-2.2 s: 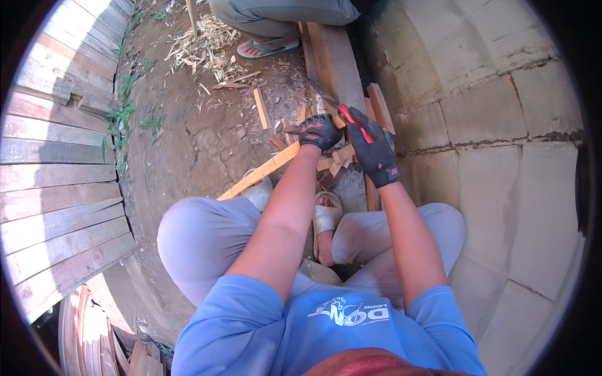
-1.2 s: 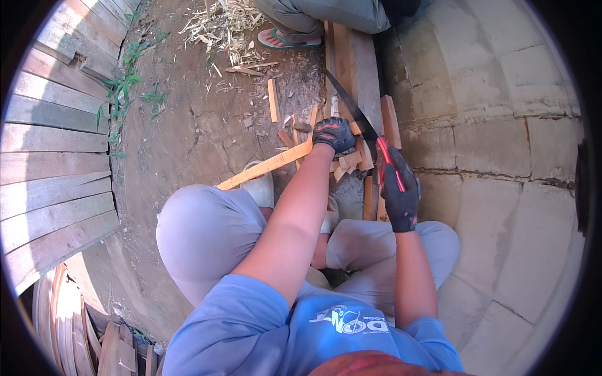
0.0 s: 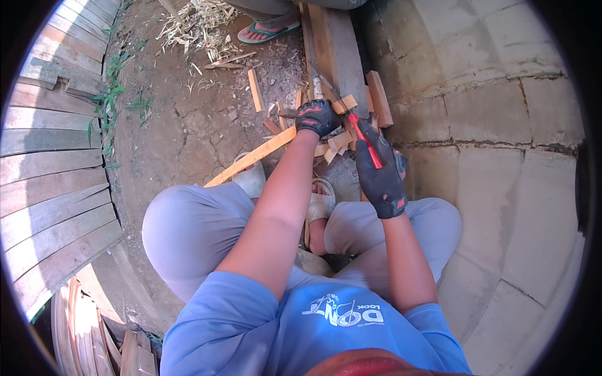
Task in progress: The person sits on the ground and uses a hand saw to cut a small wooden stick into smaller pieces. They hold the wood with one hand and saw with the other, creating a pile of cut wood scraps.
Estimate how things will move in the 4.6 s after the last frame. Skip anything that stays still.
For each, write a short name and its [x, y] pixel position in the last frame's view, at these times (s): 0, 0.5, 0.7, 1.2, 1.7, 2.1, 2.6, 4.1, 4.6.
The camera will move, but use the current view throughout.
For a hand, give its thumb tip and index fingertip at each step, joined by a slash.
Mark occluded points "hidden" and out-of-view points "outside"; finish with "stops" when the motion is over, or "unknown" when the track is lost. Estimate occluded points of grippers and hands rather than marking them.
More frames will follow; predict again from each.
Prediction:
hand saw with red handle: [346, 109] [375, 148] [387, 155] [362, 116] [363, 103] [366, 96] [335, 98] [359, 146] [334, 106]
long thin wooden stick: [282, 138] [281, 141] [282, 143] [282, 140] [256, 151] [274, 136] [283, 136] stops
left hand: [338, 115]/[327, 109] [331, 114]/[324, 109] [333, 116]/[329, 113] [333, 117]/[322, 111] [342, 116]/[325, 114] [329, 115]/[314, 109] [331, 114]/[325, 110] stops
right hand: [362, 145]/[361, 126] [403, 188]/[404, 168] [417, 202]/[418, 182] [386, 144]/[384, 126] [382, 127]/[380, 111] [386, 128]/[386, 108] [355, 136]/[361, 110] [381, 194]/[391, 171] [350, 137]/[351, 116]

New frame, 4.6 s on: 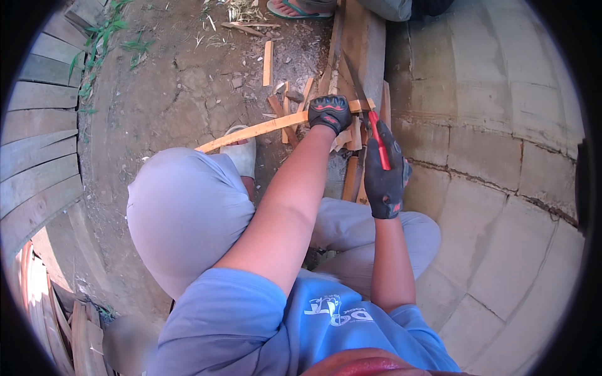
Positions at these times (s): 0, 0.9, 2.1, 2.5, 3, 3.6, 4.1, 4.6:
hand saw with red handle: [367, 108] [371, 111] [380, 151] [377, 133] [380, 122] [379, 114] [383, 125] [397, 190]
right hand: [374, 142]/[379, 123] [377, 146]/[381, 129] [388, 195]/[395, 178] [386, 175]/[393, 155] [395, 155]/[403, 135] [394, 144]/[400, 128] [396, 160]/[402, 142] [411, 242]/[419, 220]

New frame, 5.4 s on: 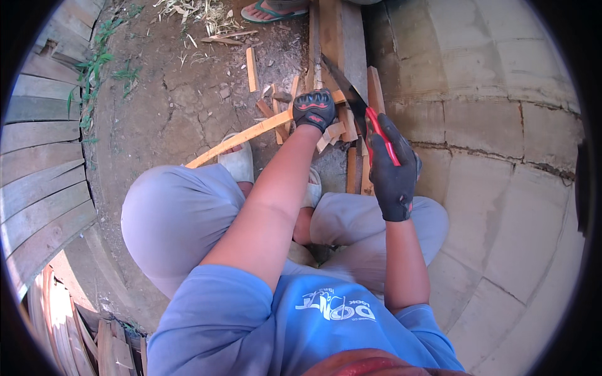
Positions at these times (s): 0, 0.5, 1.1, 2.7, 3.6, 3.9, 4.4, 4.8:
hand saw with red handle: [359, 106] [378, 169] [364, 127] [345, 81] [377, 155] [385, 158] [358, 102] [387, 183]
right hand: [376, 137]/[381, 116] [389, 217]/[395, 195] [381, 170]/[386, 150] [356, 109]/[361, 90] [390, 202]/[395, 182] [399, 207]/[404, 188] [374, 139]/[378, 121] [401, 235]/[407, 213]

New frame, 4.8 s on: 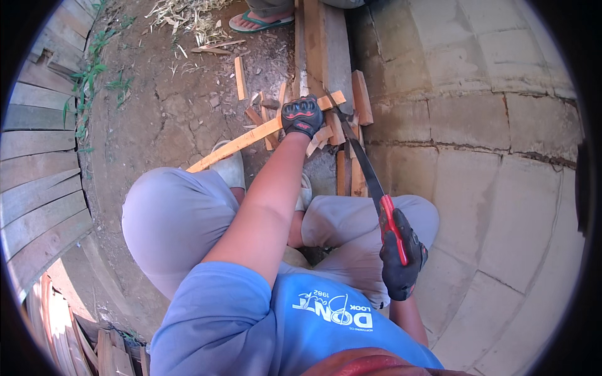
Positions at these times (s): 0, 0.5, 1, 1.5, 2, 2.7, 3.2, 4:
hand saw with red handle: [373, 183] [331, 91] [335, 97] [331, 101] [378, 186] [380, 160] [341, 109] [334, 89]
right hand: [389, 234]/[395, 212] [344, 120]/[346, 102] [347, 130]/[352, 112] [341, 135]/[345, 116] [393, 239]/[399, 215] [406, 209]/[409, 184] [358, 139]/[358, 119] [348, 118]/[351, 102]

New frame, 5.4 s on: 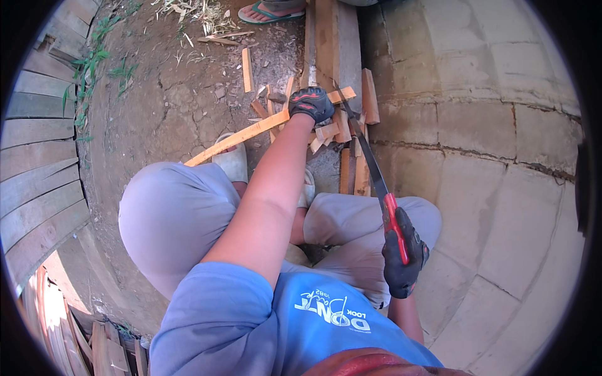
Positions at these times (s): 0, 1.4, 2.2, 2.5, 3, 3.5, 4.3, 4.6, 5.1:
hand saw with red handle: [378, 180] [354, 106] [347, 105] [358, 119] [355, 115] [364, 162] [392, 191] [373, 204] [376, 191]
right hand: [389, 231]/[395, 211] [371, 142]/[377, 123] [355, 141]/[360, 120] [366, 161]/[374, 140] [367, 153]/[373, 132] [369, 209]/[378, 188] [404, 250]/[416, 227] [377, 258]/[386, 235] [382, 245]/[392, 222]

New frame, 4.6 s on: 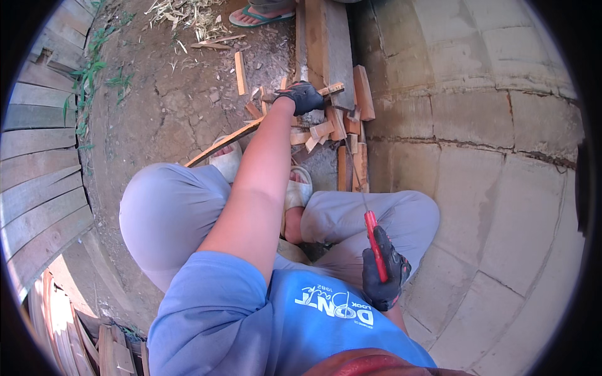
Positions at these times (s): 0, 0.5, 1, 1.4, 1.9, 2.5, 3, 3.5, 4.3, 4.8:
hand saw with red handle: [364, 199] [366, 185] [338, 114] [321, 70] [327, 81] [354, 129] [323, 76] [349, 143] [350, 118] [327, 74]
long thin wooden stick: [261, 122] [264, 120] [263, 122] [257, 127] [259, 124] [265, 122] [257, 124] [249, 111] [263, 121] [257, 123]
left hand: [321, 109]/[313, 105] [316, 97]/[313, 94] [318, 99]/[314, 95] [325, 97]/[315, 94] [322, 99]/[313, 93] [317, 96]/[316, 96] [324, 101]/[315, 96] [309, 86]/[299, 80] [320, 94]/[316, 92] [326, 99]/[316, 94]
right hand: [371, 254]/[379, 230] [374, 240]/[383, 216] [352, 152]/[356, 129] [329, 92]/[336, 75] [340, 111]/[346, 93] [374, 171]/[378, 150] [332, 105]/[337, 86] [361, 195]/[369, 168] [367, 160]/[372, 137] [339, 107]/[343, 86]

